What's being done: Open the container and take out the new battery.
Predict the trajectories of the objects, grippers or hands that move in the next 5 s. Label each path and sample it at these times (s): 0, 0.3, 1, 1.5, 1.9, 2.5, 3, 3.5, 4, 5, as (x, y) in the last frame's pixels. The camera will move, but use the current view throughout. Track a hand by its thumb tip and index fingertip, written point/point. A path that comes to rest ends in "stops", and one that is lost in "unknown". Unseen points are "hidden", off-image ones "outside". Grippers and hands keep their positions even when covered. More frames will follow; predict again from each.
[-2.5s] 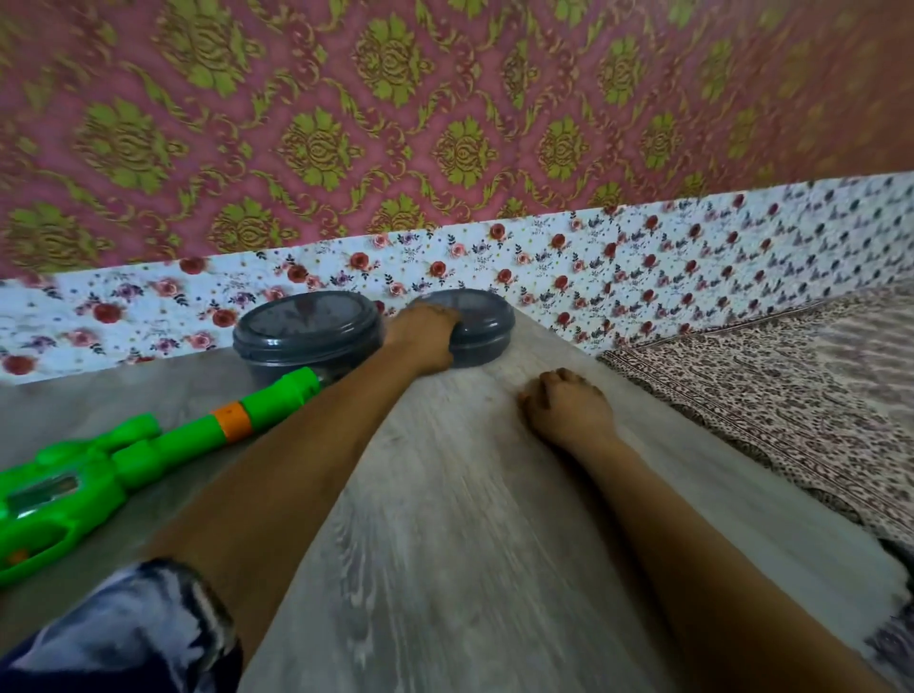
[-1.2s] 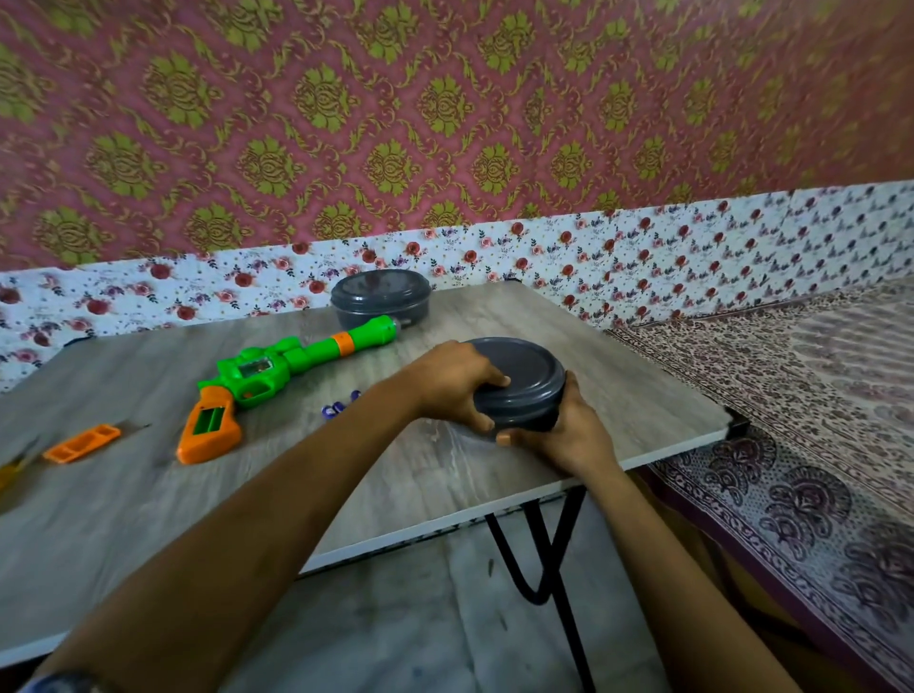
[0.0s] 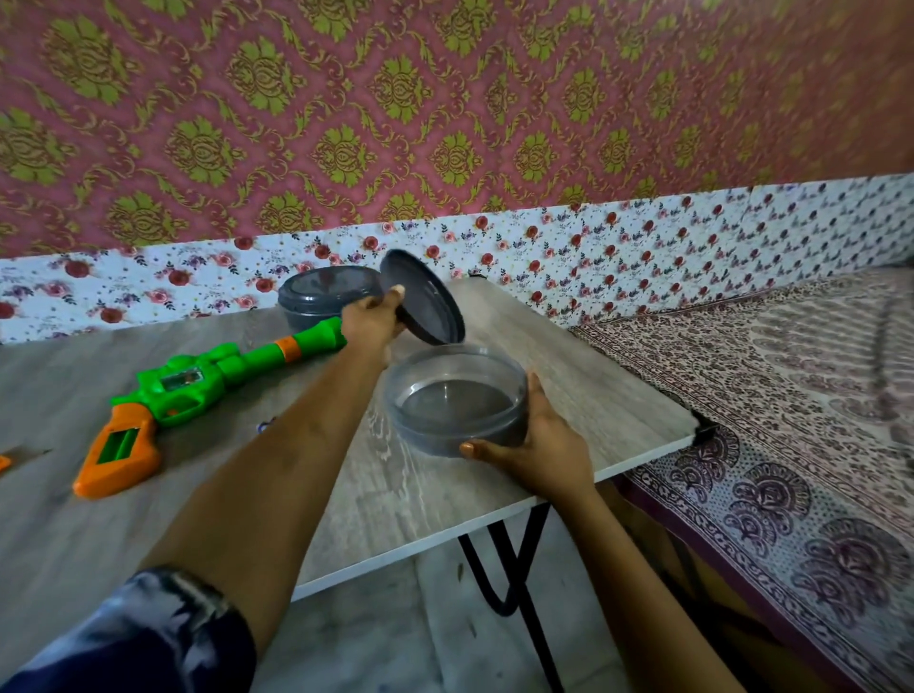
small translucent round container: (457, 404) (456, 400) (452, 403) (449, 406) (449, 406) (449, 406) (449, 406) (452, 399) (452, 397) (454, 423)
small dark round lid: (423, 297) (435, 327) (432, 335) (432, 335) (432, 335) (432, 335) (432, 335) (437, 333) (422, 308) (455, 367)
purple batteries: (266, 426) (266, 426) (266, 426) (275, 423) (292, 420) (414, 343) (428, 378) (439, 409) (439, 409) hidden
left hand: (403, 287)/(396, 300) (404, 338)/(399, 338) (267, 390)/(256, 386) (295, 445)/(288, 421) (300, 440)/(293, 423) (404, 368)/(399, 350) (441, 409)/(444, 397) (390, 366)/(402, 350) (391, 317)/(398, 307) (409, 362)/(398, 373)
right hand: (460, 443)/(528, 360) (456, 438)/(524, 359) (458, 404)/(500, 368) (314, 423)/(302, 377) (302, 433)/(306, 423) (429, 357)/(429, 338) (477, 397)/(475, 393) (502, 373)/(510, 355) (503, 371)/(508, 351) (517, 347)/(510, 354)

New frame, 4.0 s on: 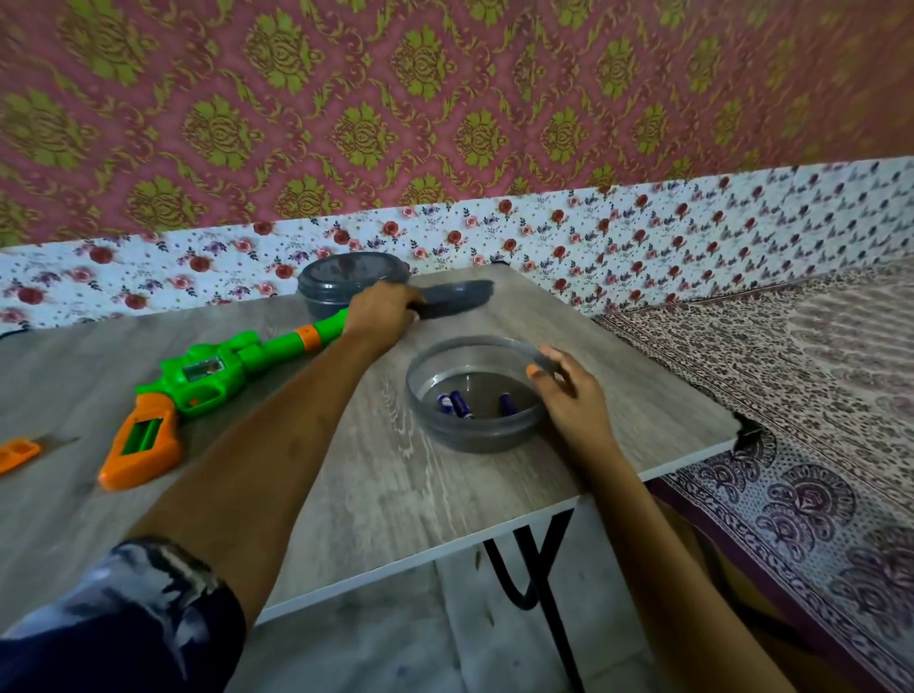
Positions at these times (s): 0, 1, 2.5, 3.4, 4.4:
small translucent round container: (478, 394) (481, 422) (486, 427) (481, 349) (454, 273)
small dark round lid: (446, 299) (480, 363) (485, 374) (482, 310) (457, 250)
left hand: (414, 308)/(421, 297) (433, 356)/(422, 367) (425, 351)/(413, 380) (464, 335)/(461, 316) (444, 252)/(437, 242)
right hand: (531, 366)/(536, 345) (548, 342)/(538, 348) (531, 367)/(532, 370) (500, 343)/(502, 305) (476, 265)/(482, 238)

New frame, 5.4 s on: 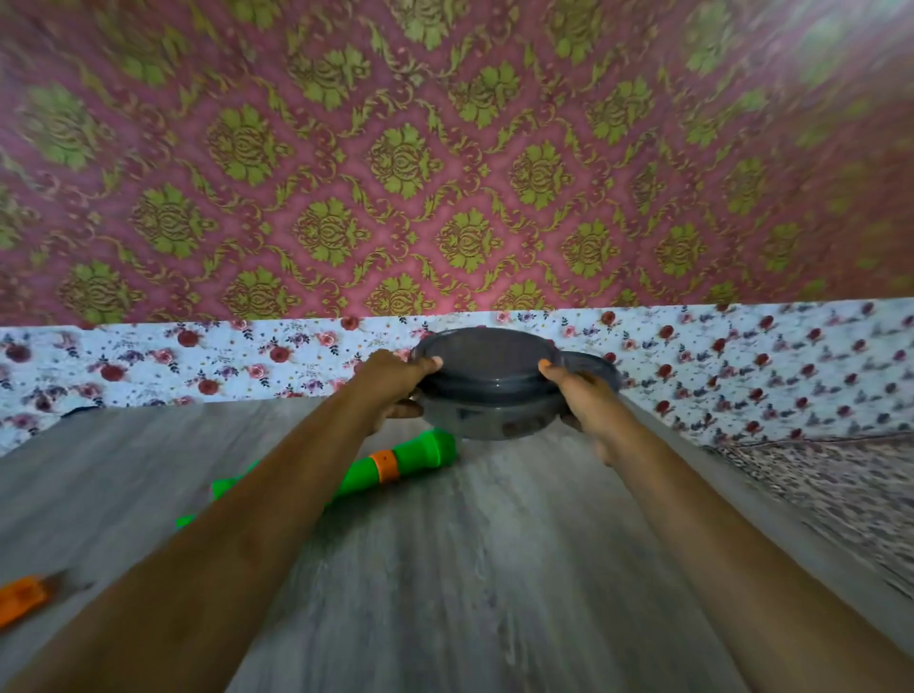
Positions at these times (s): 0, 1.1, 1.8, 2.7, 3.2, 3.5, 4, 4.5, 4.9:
large translucent round container: (490, 410) (709, 662) (708, 656) (646, 577) stops
large dark round lid: (488, 359) (711, 574) (707, 566) (540, 410) (539, 450) stops
gold and black battery: hidden hidden hidden (582, 564) (582, 564) (582, 564) (582, 564) (582, 564) (596, 552)
left hand: (441, 358)/(421, 370) outside/(678, 577) (669, 673)/(686, 597) (520, 423)/(506, 420) (517, 489)/(503, 480) (546, 492)/(545, 487) (552, 532)/(551, 524) (550, 524)/(541, 518) (591, 526)/(583, 500)
right hand: (538, 359)/(547, 373) outside/(863, 600) outside/(797, 572) (765, 573)/(777, 536) (768, 570)/(778, 534) (773, 579)/(793, 543) (695, 632)/(670, 609) (712, 606)/(709, 581) (676, 568)/(663, 546)

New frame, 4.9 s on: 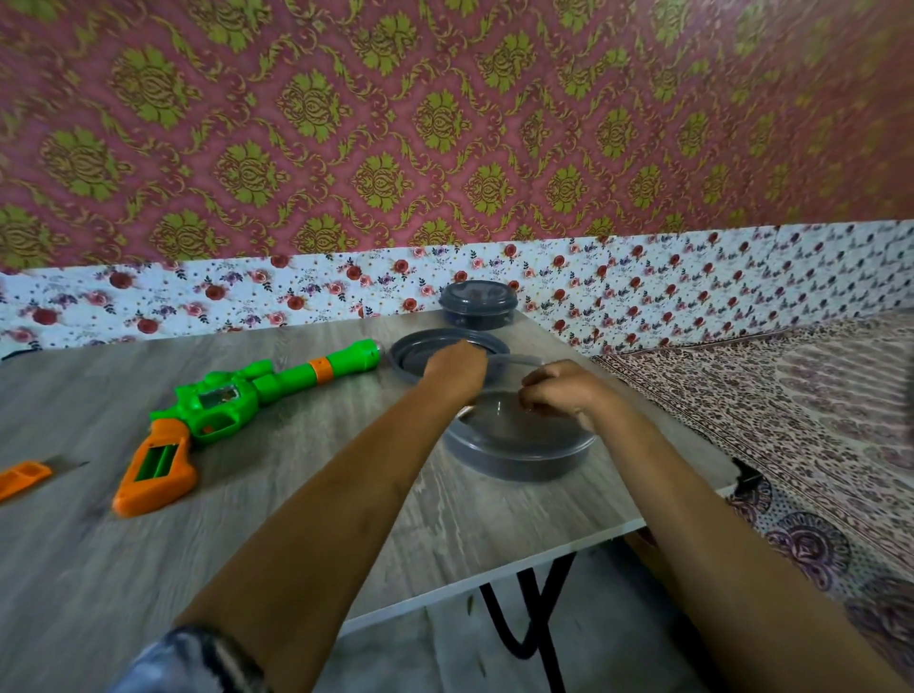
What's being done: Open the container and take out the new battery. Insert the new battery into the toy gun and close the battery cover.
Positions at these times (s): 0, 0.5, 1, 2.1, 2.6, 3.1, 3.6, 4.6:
gold and black battery: (464, 412) (472, 416) (489, 402) (232, 498) (186, 442) (218, 439) (205, 432) (168, 430)
gold and black battery: (472, 401) (483, 389) (495, 376) (255, 500) (221, 449) (260, 418) (252, 414) (205, 430)
gold and black battery: (534, 380) (532, 395) (522, 404) (270, 509) (245, 455) (261, 442) (258, 435) hidden
green and orange toy gun: (224, 400) (224, 400) (224, 400) (224, 400) (224, 400) (205, 388) (189, 378) (213, 368)
left hand: (472, 389)/(469, 375) (480, 411)/(472, 394) (488, 386)/(481, 388) (229, 478)/(245, 458) (139, 444)/(106, 478) (178, 435)/(162, 447) (138, 398)/(155, 409) (160, 396)/(184, 410)
right hand: (520, 402)/(515, 392) (534, 392)/(525, 384) (521, 385)/(514, 386) (255, 449)/(233, 476) (215, 411)/(216, 421) (239, 410)/(243, 413) (234, 413)/(242, 406) (180, 431)/(205, 417)

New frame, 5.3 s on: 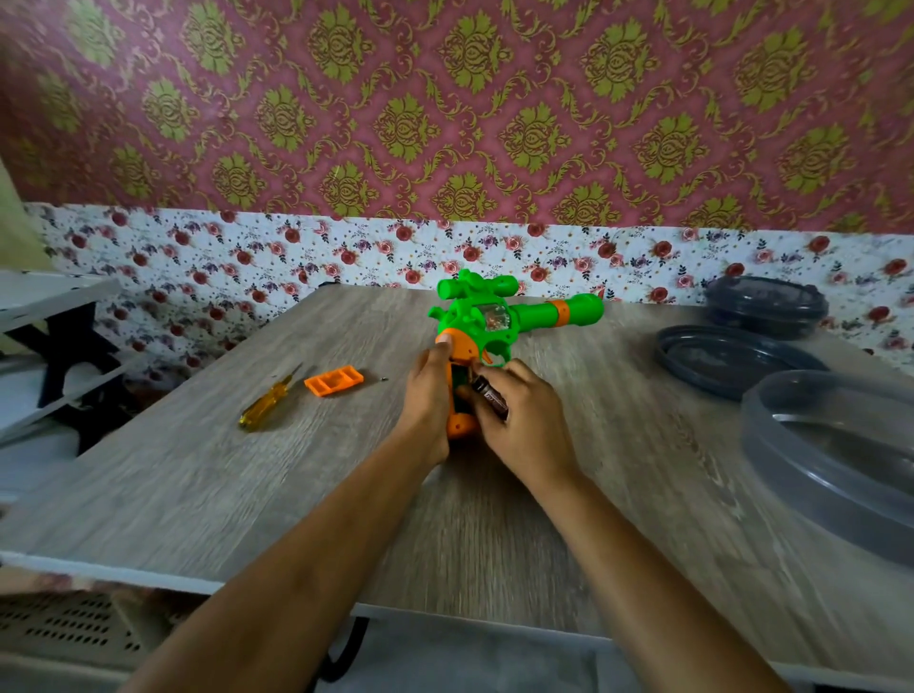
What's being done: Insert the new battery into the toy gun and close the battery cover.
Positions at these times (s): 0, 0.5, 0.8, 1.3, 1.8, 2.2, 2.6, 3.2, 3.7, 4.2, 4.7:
gold and black battery: (490, 394) (531, 387) (546, 389) (532, 366) (462, 376) (463, 381) (463, 379) (437, 367) (446, 370) (453, 372) (455, 373)
gold and black battery: hidden hidden (554, 411) (554, 406) (504, 387) (504, 391) (510, 388) (490, 367) (474, 351) (540, 377) (501, 367)
green and orange toy gun: (487, 320) (487, 315) (487, 320) (487, 320) (485, 320) (481, 319) (484, 319) (454, 315) (461, 317) (470, 320) (473, 318)
left hand: (447, 334)/(463, 349) (446, 332)/(458, 348) (448, 334)/(461, 353) (448, 333)/(460, 355) (452, 335)/(476, 358) (445, 332)/(477, 353) (448, 334)/(480, 357) (416, 338)/(450, 349) (432, 338)/(464, 347) (436, 330)/(456, 348) (435, 331)/(462, 353)
right hand: (464, 384)/(469, 363) (532, 342)/(512, 366) (557, 376)/(538, 378) (532, 354)/(523, 363) (458, 380)/(466, 381) (454, 394)/(463, 378) (464, 386)/(464, 362) (436, 368)/(441, 357) (450, 353)/(459, 354) (534, 398)/(518, 364) (504, 351)/(494, 328)

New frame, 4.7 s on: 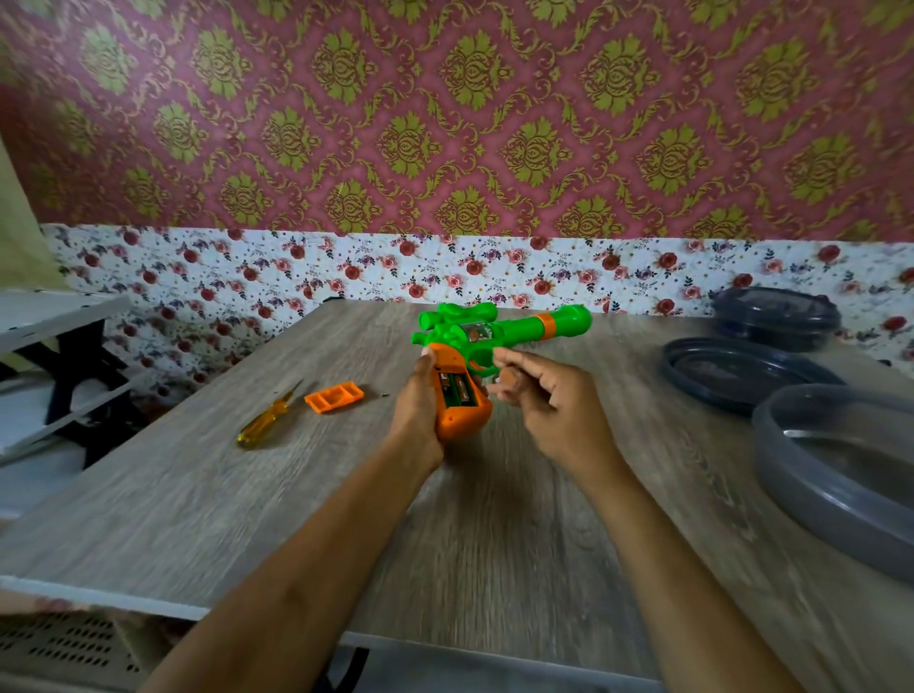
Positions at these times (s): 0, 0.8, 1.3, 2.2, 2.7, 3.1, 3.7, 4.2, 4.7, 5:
gold and black battery: (466, 387) hidden hidden (471, 396) (469, 389) (488, 393) (489, 397) (493, 398) (510, 402) (509, 405)
gold and black battery: (456, 389) hidden hidden (462, 396) (462, 391) (479, 393) (481, 397) (484, 398) (500, 402) (500, 405)
gold and black battery: (500, 383) (456, 393) (451, 392) (454, 398) (453, 394) (471, 393) (472, 397) (475, 398) (491, 402) (491, 406)
green and orange toy gun: (473, 333) (473, 338) (467, 336) (479, 327) (492, 326) (513, 323) (513, 329) (522, 324) (545, 325) (537, 329)
orange battery cover: (334, 397) (334, 397) (334, 397) (334, 397) (334, 397) (334, 397) (353, 377) (415, 349) (448, 368) (457, 375)
left hand: (435, 346)/(463, 369) (440, 349)/(468, 367) (433, 348)/(454, 368) (439, 349)/(449, 361) (443, 347)/(458, 368) (402, 328)/(408, 338) (338, 378)/(333, 392) (407, 349)/(413, 331) (439, 376)/(457, 340) (441, 371)/(440, 330)
right hand: (503, 367)/(493, 344) (461, 400)/(452, 385) (455, 392)/(497, 352) (468, 379)/(464, 385) (452, 399)/(452, 401) (457, 402)/(460, 387) (463, 407)/(467, 391) (465, 406)/(469, 388) (479, 410)/(487, 390) (483, 411)/(484, 389)

